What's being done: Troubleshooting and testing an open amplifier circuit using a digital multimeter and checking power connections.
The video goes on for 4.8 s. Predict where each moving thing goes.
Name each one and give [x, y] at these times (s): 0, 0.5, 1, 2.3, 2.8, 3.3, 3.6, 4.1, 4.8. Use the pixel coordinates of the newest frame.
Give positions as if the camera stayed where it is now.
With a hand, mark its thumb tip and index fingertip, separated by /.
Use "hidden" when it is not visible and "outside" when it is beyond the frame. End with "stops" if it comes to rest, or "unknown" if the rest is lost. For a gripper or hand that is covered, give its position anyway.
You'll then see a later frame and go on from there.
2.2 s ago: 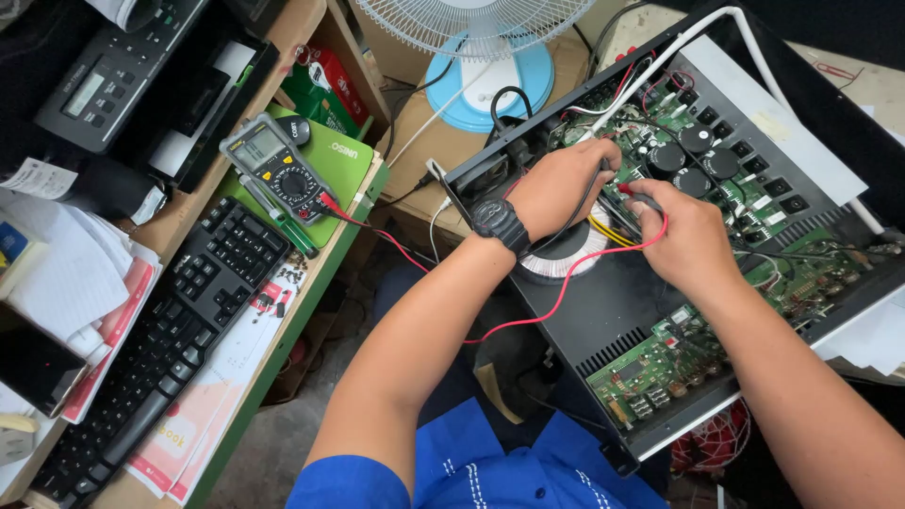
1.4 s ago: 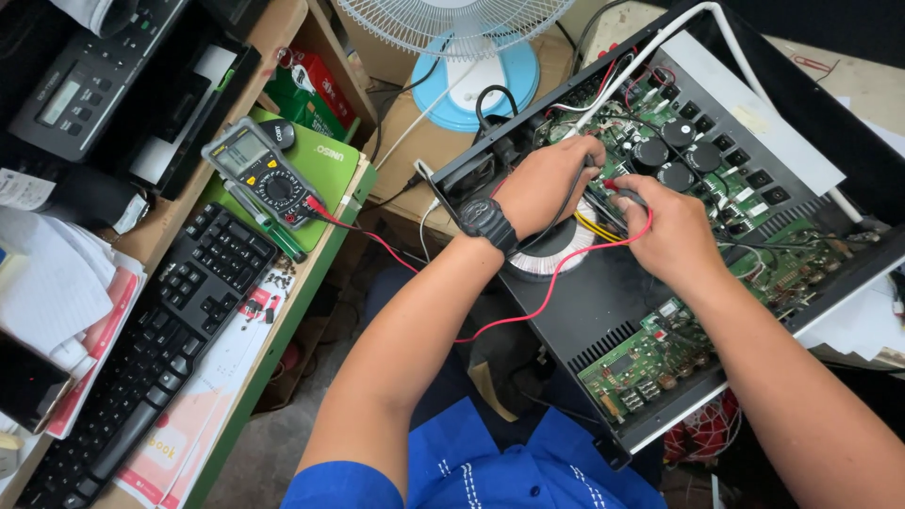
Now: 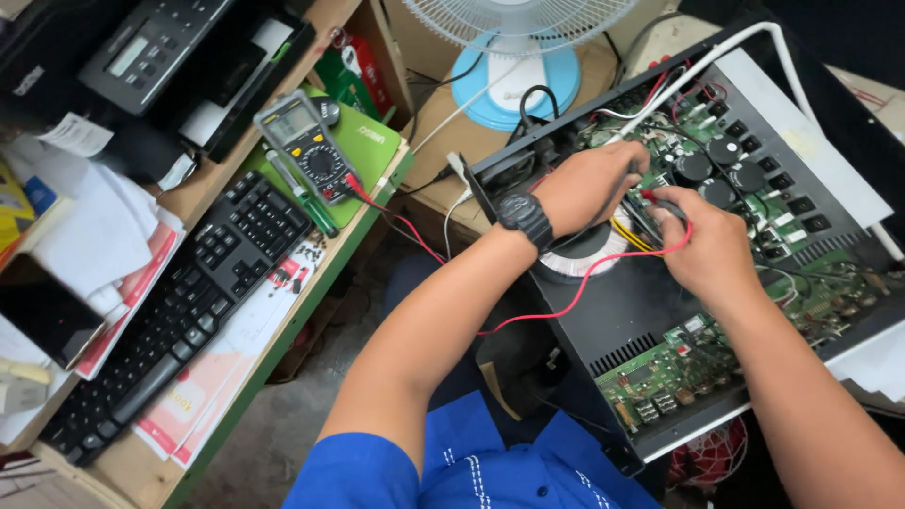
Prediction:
red multimeter probe: [662, 204] [662, 202] [661, 205] [663, 207] [661, 207] [661, 205] [662, 206] [685, 202] [673, 200]
left hand: [632, 175]/[638, 172] [633, 176]/[639, 172] [645, 179]/[642, 171] [642, 174]/[645, 168] [642, 174]/[645, 168] [642, 177]/[644, 169] [642, 176]/[645, 171] [653, 168]/[662, 159] [540, 175]/[548, 158]
right hand: [662, 215]/[651, 196] [662, 215]/[650, 196] [656, 215]/[651, 193] [658, 217]/[649, 196] [658, 218]/[649, 197] [661, 215]/[650, 193] [664, 213]/[653, 194] [675, 202]/[675, 191] [668, 197]/[664, 194]

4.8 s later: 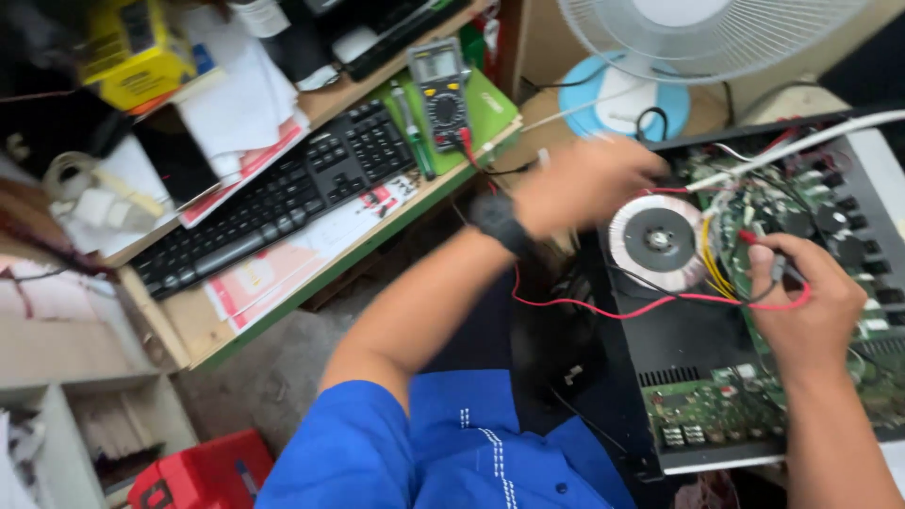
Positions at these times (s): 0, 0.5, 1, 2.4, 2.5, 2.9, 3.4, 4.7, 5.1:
red multimeter probe: [768, 252] [765, 252] [762, 253] [795, 282] [789, 270] [797, 249] [768, 253] [760, 265] [753, 260]
black multimeter probe: hidden hidden hidden [781, 240] [812, 222] [806, 200] [761, 187] [727, 196] [727, 195]
left hand: [650, 186]/[663, 173] [452, 106]/[448, 110] [450, 107]/[444, 115] [804, 261]/[864, 232] [781, 250]/[861, 244] [805, 215]/[831, 199] [785, 196]/[783, 198] [750, 211]/[755, 209] [749, 210]/[753, 209]
right hand: [764, 247]/[761, 244] [755, 249]/[754, 245] [756, 250]/[753, 246] [788, 254]/[791, 240] [791, 252]/[787, 245] [797, 246]/[843, 224] [765, 255]/[761, 246] [755, 268]/[753, 251] [749, 267]/[747, 248]

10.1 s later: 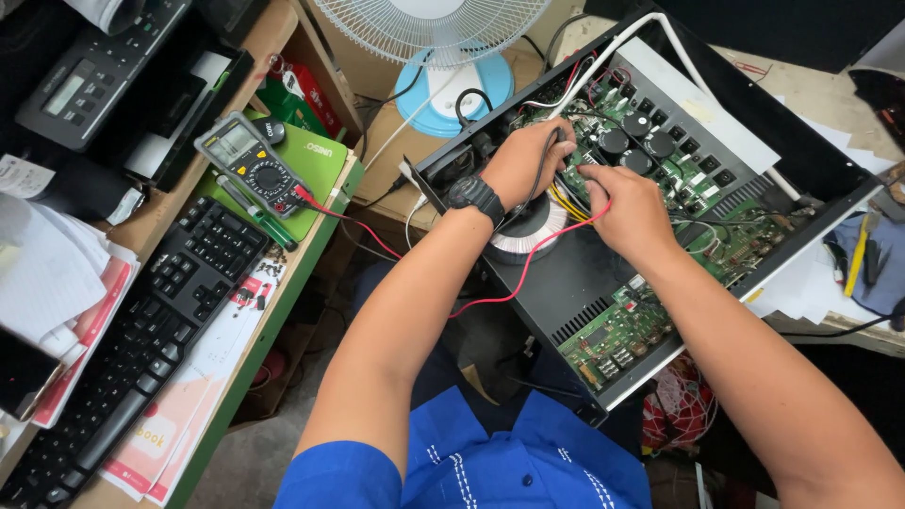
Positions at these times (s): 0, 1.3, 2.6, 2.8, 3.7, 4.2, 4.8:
red multimeter probe: [595, 184] [594, 184] [595, 138] [577, 140] [451, 155] stops
black multimeter probe: [556, 137] [556, 137] [557, 164] [556, 159] [446, 136] stops
yellow wire harness with white connector: [564, 202] [564, 202] [564, 202] [564, 202] [553, 176] [571, 157] [580, 150]
left hand: [572, 143]/[573, 143] [573, 141]/[573, 142] [558, 187]/[587, 137] [557, 158]/[562, 146] [461, 165]/[464, 150] stops
right hand: [590, 182]/[579, 171] [588, 183]/[578, 171] [613, 163]/[582, 132] [592, 174]/[559, 148] [562, 197]/[556, 171] [589, 182]/[583, 152] [600, 176]/[594, 149]

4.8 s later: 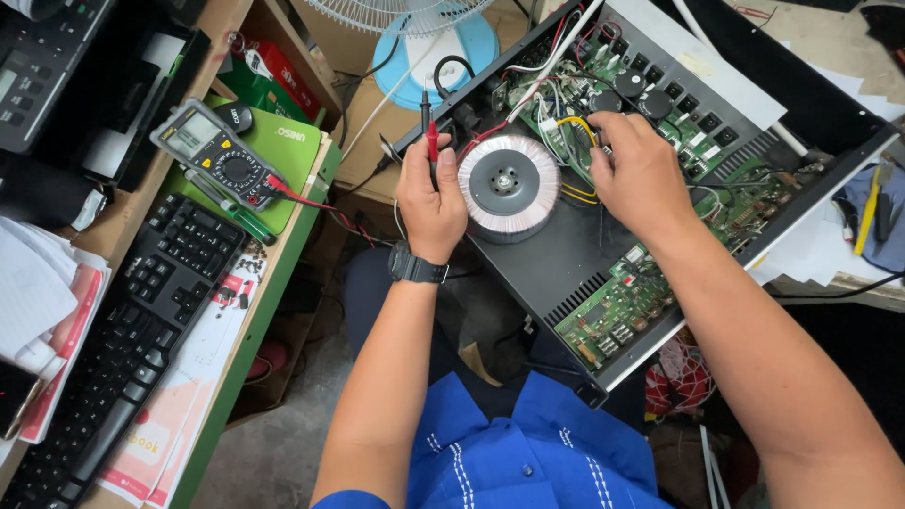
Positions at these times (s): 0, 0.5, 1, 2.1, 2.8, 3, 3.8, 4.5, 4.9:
red multimeter probe: [433, 143] [433, 142] [435, 142] [445, 134] [544, 97] [539, 99] [540, 105] stops
black multimeter probe: [426, 119] [426, 119] [427, 118] [436, 120] [513, 86] stops
yellow wire harness with white connector: [577, 123] [575, 124] [561, 163] [610, 167] [624, 164] [624, 167] [604, 169] [611, 161] [611, 158]
left hand: [444, 152]/[447, 134] [444, 152]/[447, 134] [446, 151]/[447, 134] [452, 151]/[457, 140] [573, 140]/[535, 108] [549, 141]/[526, 112] stops
right hand: [600, 151]/[592, 122] [598, 152]/[593, 125] [597, 130]/[583, 122] [598, 119]/[592, 116] [623, 127]/[611, 112] [620, 121]/[618, 110] [582, 113]/[580, 116] [590, 100]/[583, 107] [588, 104]/[579, 108]

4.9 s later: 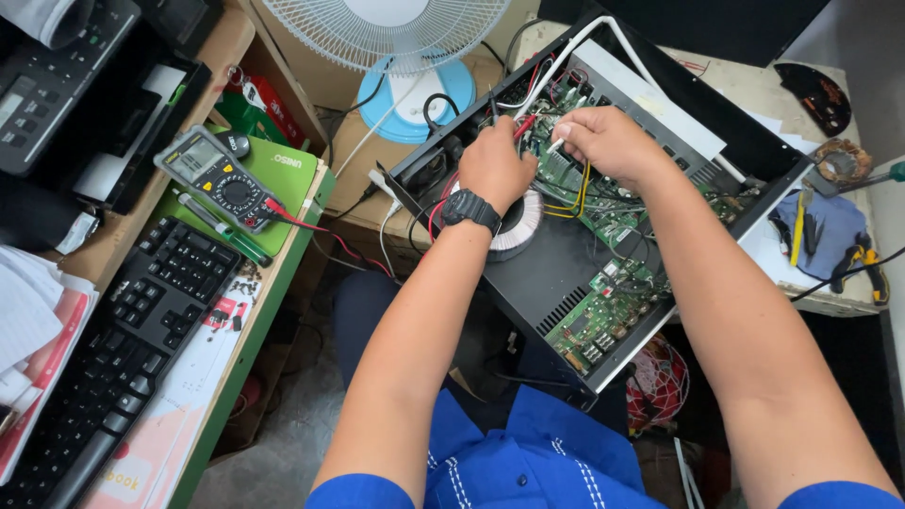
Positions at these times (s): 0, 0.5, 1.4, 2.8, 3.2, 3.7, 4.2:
red multimeter probe: [523, 129] [520, 129] [520, 128] [352, 258] hidden hidden hidden
black multimeter probe: [493, 113] [493, 113] [494, 112] [336, 252] hidden hidden hidden
yellow wire harness with white connector: [583, 175] [572, 190] [567, 196] [547, 191] stops
left hand: [528, 155]/[512, 134] [529, 155]/[513, 137] [527, 156]/[512, 137] [369, 269]/[358, 277] [384, 280]/[354, 246] [332, 307]/[334, 300] [393, 330]/[394, 326]
right hand: [561, 128]/[553, 131] [549, 150]/[551, 152] [538, 156]/[534, 155] [430, 303]/[420, 292] [408, 348]/[394, 336] [310, 242]/[300, 230] [235, 195]/[243, 182]

